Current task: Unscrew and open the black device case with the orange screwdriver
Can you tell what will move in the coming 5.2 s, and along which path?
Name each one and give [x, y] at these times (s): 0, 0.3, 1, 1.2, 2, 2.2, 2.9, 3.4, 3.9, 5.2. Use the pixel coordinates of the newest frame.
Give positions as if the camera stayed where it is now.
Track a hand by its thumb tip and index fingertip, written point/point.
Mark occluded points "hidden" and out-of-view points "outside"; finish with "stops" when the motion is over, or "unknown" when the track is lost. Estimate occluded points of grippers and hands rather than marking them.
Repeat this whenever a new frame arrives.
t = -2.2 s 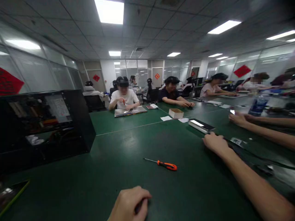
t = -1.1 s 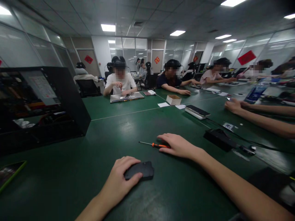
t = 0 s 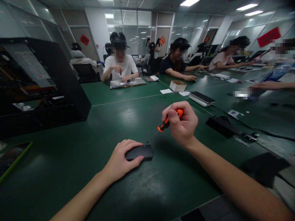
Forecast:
orange and black screwdriver: [164, 125] [157, 131] [158, 130] [161, 125] [162, 125] [161, 123] [148, 143] [140, 146] [141, 141] [150, 136]
left hand: [142, 156]/[144, 147] [142, 157]/[144, 147] [145, 154]/[145, 145] [146, 153]/[147, 144] [148, 154]/[146, 144] [147, 155]/[146, 145] [147, 154]/[144, 150] [146, 154]/[145, 150] [145, 154]/[144, 150] [137, 151]/[142, 146]
right hand: [167, 113]/[169, 115] [155, 122]/[158, 123] [158, 122]/[149, 108] [155, 125]/[151, 110] [161, 121]/[156, 107] [154, 125]/[155, 109] [144, 140]/[147, 127] [140, 143]/[141, 129] [142, 136]/[144, 127] [151, 131]/[152, 121]

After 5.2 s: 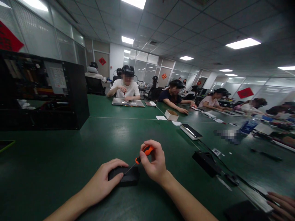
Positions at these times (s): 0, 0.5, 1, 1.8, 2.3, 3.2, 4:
orange and black screwdriver: [139, 159] [140, 159] [138, 160] [137, 163] [119, 166] [122, 165] [130, 153]
black device case with green circuit board: [124, 178] [125, 179] [125, 179] [124, 178] [116, 179] [124, 181] [122, 183]
flat black case lid: [124, 174] [126, 174] [125, 175] [125, 174] [116, 177] [124, 178] [122, 180]
left hand: [123, 173]/[130, 169] [125, 177]/[131, 170] [123, 181]/[131, 170] [125, 180]/[131, 169] [129, 178]/[130, 174] [127, 185]/[129, 173] [123, 188]/[128, 174]
right hand: [141, 154]/[144, 144] [142, 155]/[145, 145] [140, 154]/[143, 143] [139, 161]/[139, 145] [118, 172]/[111, 173] [122, 165]/[112, 164] [128, 151]/[124, 150]

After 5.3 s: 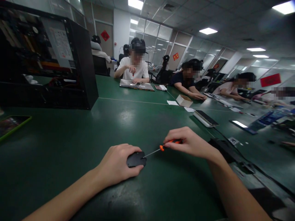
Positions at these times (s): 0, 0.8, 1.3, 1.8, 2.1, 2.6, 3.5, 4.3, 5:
orange and black screwdriver: [165, 147] [170, 144] [170, 145] [170, 145] [166, 145] [169, 151] [167, 155] [166, 153] [170, 155]
right hand: [166, 146]/[164, 147] [170, 144]/[169, 146] [170, 144]/[170, 145] [170, 145]/[169, 146] [165, 149]/[164, 148] [168, 161]/[176, 154] [165, 157]/[167, 163] [163, 155]/[169, 161] [169, 161]/[169, 157]

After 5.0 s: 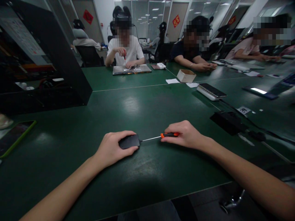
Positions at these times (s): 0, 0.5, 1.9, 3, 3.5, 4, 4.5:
orange and black screwdriver: [164, 136] [163, 137] [151, 140] [145, 138] [148, 136] [152, 122] [149, 127]
flat black case lid: [130, 141] [130, 141] [132, 134] [131, 134] [128, 130] [117, 126] [118, 126]
left hand: [136, 147]/[137, 136] [136, 147]/[136, 136] [134, 142]/[136, 128] [134, 142]/[134, 125] [130, 134]/[131, 124] [117, 121]/[117, 125] [115, 122]/[115, 123]
right hand: [162, 142]/[165, 137] [162, 143]/[164, 138] [152, 144]/[153, 139] [145, 142]/[147, 137] [148, 139]/[148, 135] [152, 126]/[151, 122] [150, 129]/[148, 126]

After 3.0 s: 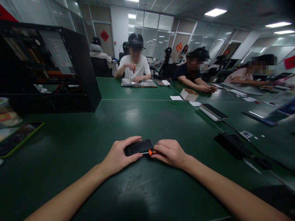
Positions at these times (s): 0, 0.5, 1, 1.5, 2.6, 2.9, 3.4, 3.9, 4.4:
orange and black screwdriver: [152, 152] [154, 151] [159, 137] [155, 141] [122, 176] stops
black device case with green circuit board: [139, 150] [139, 151] [139, 151] [139, 151] [162, 125] [203, 117] [208, 125] stops
flat black case lid: [139, 147] [137, 143] [124, 136] [125, 136] [123, 134] [132, 142] [140, 152] [145, 152] [208, 117]
left hand: [141, 156]/[142, 138] [138, 147]/[139, 137] [125, 132]/[124, 136] [123, 132]/[122, 133] [121, 130]/[121, 132] [129, 137]/[130, 140] [136, 147]/[137, 150] [138, 152]/[140, 150] [136, 153]/[137, 156]
right hand: [152, 156]/[154, 152] [155, 154]/[155, 150] [159, 140]/[157, 136] [156, 144]/[154, 140] [160, 132]/[160, 121] [200, 119]/[205, 120] [178, 115]/[177, 113] [148, 148]/[140, 156] [210, 119]/[209, 118]

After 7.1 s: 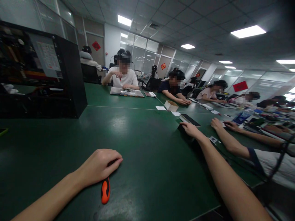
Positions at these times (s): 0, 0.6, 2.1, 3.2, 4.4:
orange and black screwdriver: [106, 186] [106, 186] [106, 186] [106, 175] [118, 175]
flat black case lid: [184, 125] [183, 118] [184, 121] [186, 126] [186, 126]
left hand: [121, 160]/[122, 164] [121, 160]/[122, 164] [120, 159]/[121, 164] [110, 155]/[116, 160] [111, 163]/[119, 165]
right hand: [178, 126]/[179, 123] [179, 119]/[178, 116] [180, 120]/[180, 118] [185, 128]/[184, 127] [189, 134]/[188, 133]

